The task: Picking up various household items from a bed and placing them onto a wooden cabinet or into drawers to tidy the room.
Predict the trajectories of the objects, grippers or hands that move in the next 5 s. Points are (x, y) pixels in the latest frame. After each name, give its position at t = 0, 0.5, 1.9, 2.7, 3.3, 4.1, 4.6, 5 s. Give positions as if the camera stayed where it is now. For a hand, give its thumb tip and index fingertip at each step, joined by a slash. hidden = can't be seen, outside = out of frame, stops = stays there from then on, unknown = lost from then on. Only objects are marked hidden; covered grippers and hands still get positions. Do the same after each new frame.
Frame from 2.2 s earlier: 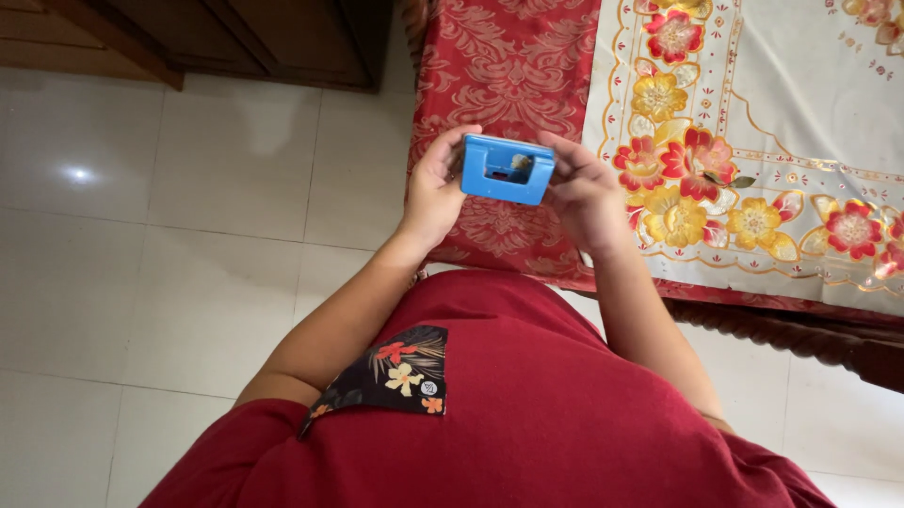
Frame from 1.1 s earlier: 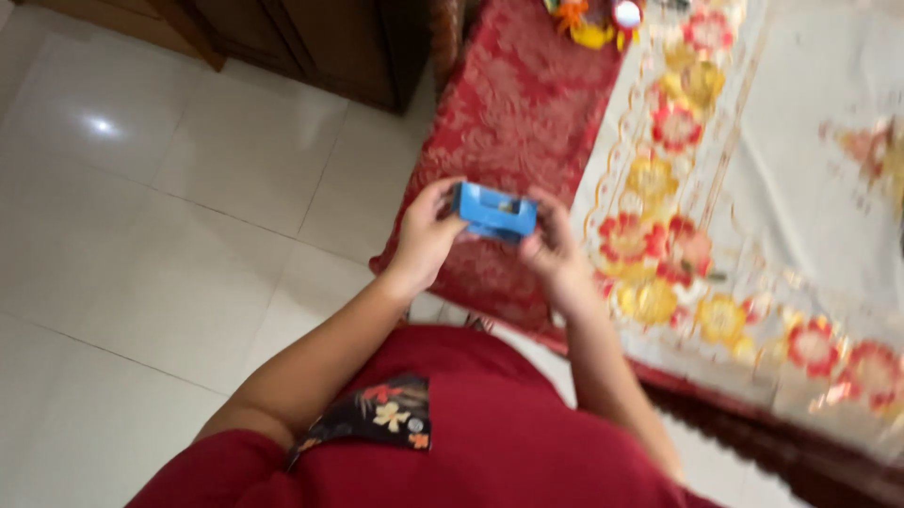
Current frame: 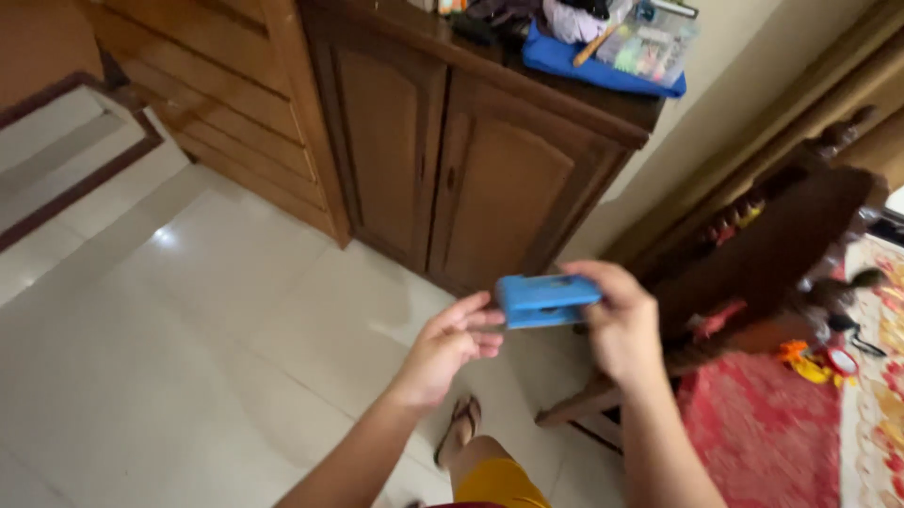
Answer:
blue hole punch: (545, 301) (676, 104) outside stops
colorful baby ring toy: (818, 361) (818, 361) (818, 361) (818, 361) (705, 237) (563, 164) (520, 158) (520, 20)
left hand: (471, 341)/(487, 296) (471, 250)/(482, 248) (580, 178)/(592, 183) (602, 241)/(609, 250) (630, 268)/(642, 232) (547, 162)/(563, 168) (488, 175)/(493, 150) (516, 52)/(535, 54)
right hand: (582, 298)/(570, 271) (706, 129)/(703, 108) (720, 145)/(727, 128) (710, 193)/(745, 180) (743, 252)/(769, 247) (531, 198)/(551, 176) (541, 163)/(547, 126) (509, 87)/(548, 10)

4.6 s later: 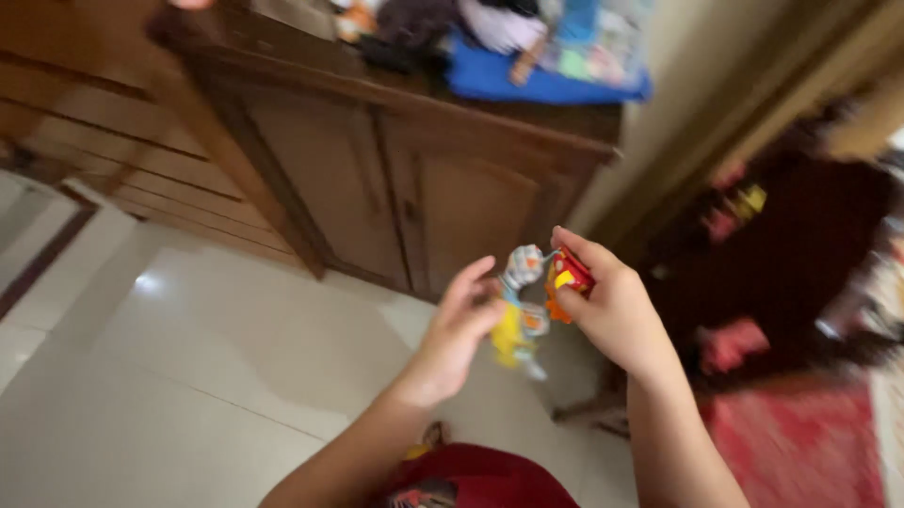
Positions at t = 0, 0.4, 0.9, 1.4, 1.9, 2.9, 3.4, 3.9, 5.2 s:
colorful baby ring toy: (535, 303) (519, 178) outside outside outside stops
black and lavender cloth bundle: (504, 20) (504, 20) (504, 20) (504, 20) (485, 28) (529, 252) (578, 258) (617, 279) hidden
yellow folded umbrella: (749, 202) (749, 202) (749, 202) (749, 202) (749, 202) (749, 202) (616, 79) (725, 94) (556, 264)
left hand: (494, 307)/(489, 259) (510, 180)/(528, 158) (537, 91)/(538, 65) (518, 96)/(502, 11) (482, 89)/(456, 44) (538, 263)/(528, 240) (589, 315)/(572, 234) (613, 326)/(602, 252) (455, 239)/(416, 168)
right hand: (558, 292)/(556, 238) (513, 243)/(550, 136) outside (521, 22)/outside (543, 66)/(553, 38) (691, 235)/(683, 234) (646, 136)/(659, 114) (667, 210)/(667, 207) (591, 361)/(598, 331)

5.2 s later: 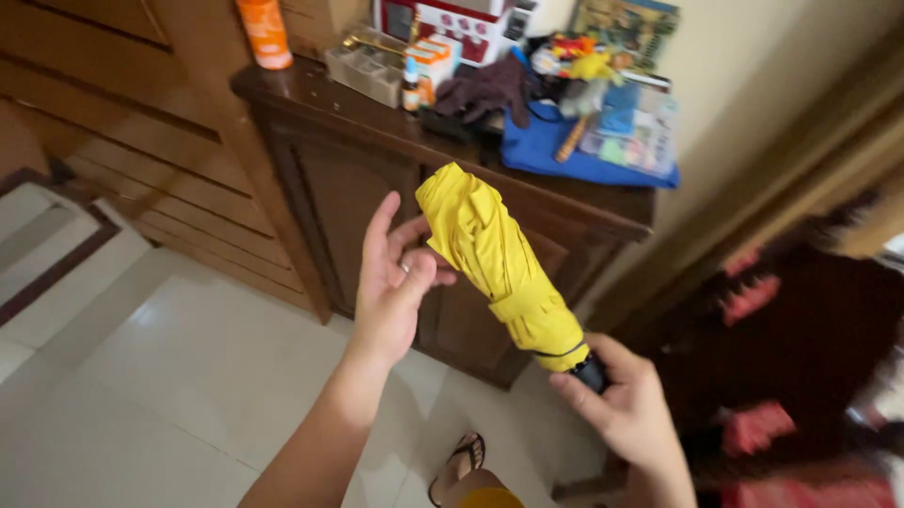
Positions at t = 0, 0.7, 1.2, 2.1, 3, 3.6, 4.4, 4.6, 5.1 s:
yellow folded umbrella: (506, 271) (437, 72) (416, 29) outside (471, 59) (460, 49) (352, 13) (352, 13) hidden
left hand: (425, 255)/(397, 196) (381, 88)/(352, 49) (405, 60)/(411, 41) (399, 45)/(408, 36) (420, 79)/(430, 61) (425, 83)/(428, 51) (361, 135)/(358, 109) (341, 200)/(343, 182) (345, 345)/(355, 319)
right hand: (555, 378)/(562, 349) (510, 105)/(510, 61) (439, 101)/(430, 104) (430, 40)/(458, 38) (497, 74)/(508, 62) (484, 70)/(501, 51) (416, 137)/(429, 126) (359, 232)/(368, 216) (392, 358)/(407, 340)

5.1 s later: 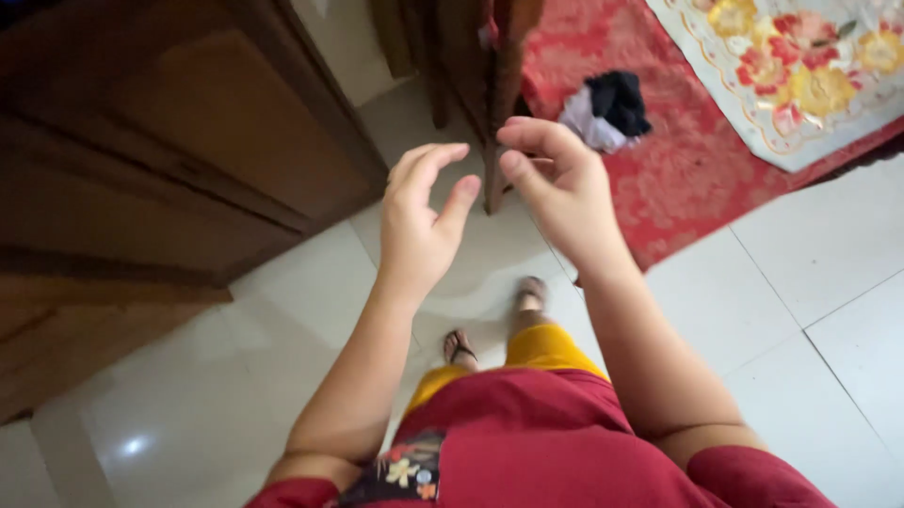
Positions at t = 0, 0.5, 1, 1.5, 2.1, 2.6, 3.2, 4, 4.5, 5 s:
left hand: (472, 176)/(458, 151) (712, 173)/(701, 137) (845, 112)/(842, 71) outside outside outside outside outside outside outside
right hand: (509, 159)/(506, 136) (817, 196)/(803, 169) outside outside outside outside outside outside outside outside

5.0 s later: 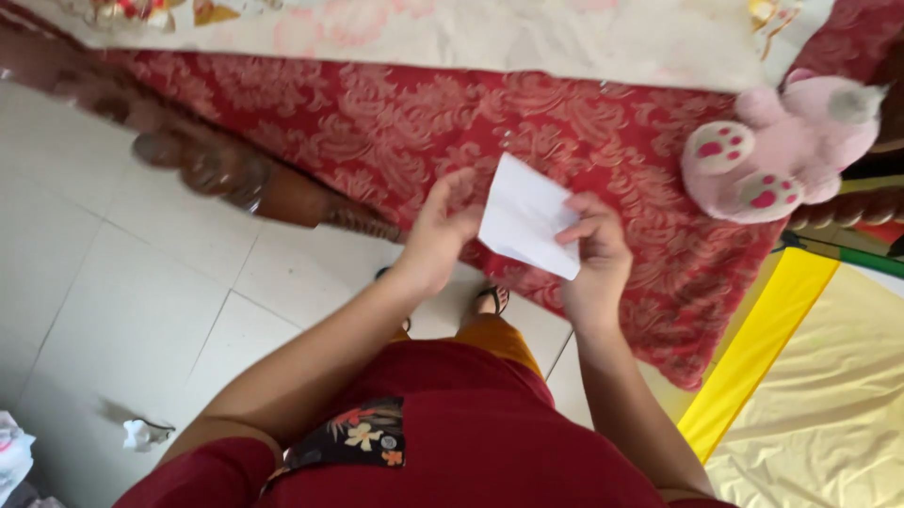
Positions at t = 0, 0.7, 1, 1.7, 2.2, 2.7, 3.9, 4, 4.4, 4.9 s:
folded white paper: (531, 217) (54, 264) (2, 243) outside outside outside outside outside outside outside
left hand: (485, 210)/(476, 174) (123, 267)/(127, 228) (40, 261)/(86, 231) outside outside outside outside outside outside outside
right hand: (550, 233)/(564, 238) (197, 276)/(147, 245) (120, 208)/(114, 193) outside outside outside outside outside outside outside

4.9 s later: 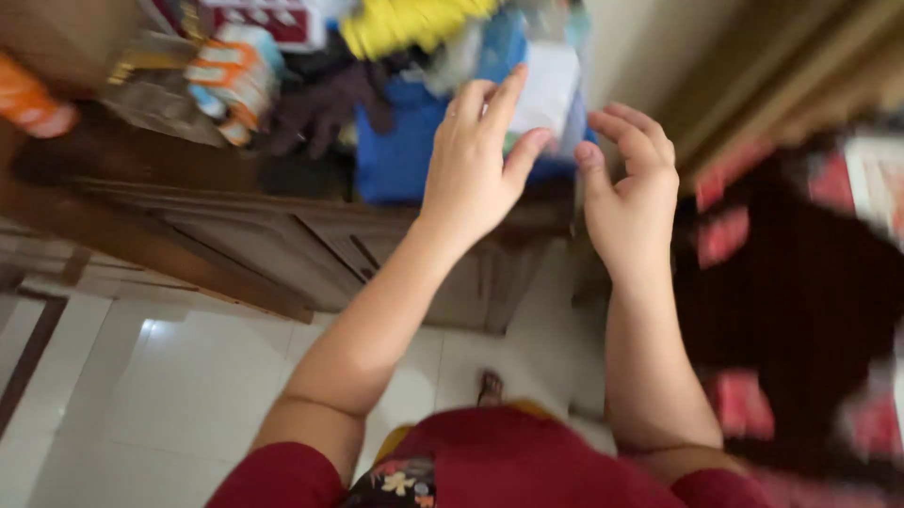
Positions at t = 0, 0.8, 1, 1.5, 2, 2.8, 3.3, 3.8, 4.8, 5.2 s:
left hand: (541, 139)/(520, 71) (633, 503)/(651, 462) outside/(724, 503) outside outside outside outside outside outside outside
right hand: (583, 148)/(594, 118) outside/(730, 493) outside outside outside outside outside outside outside outside

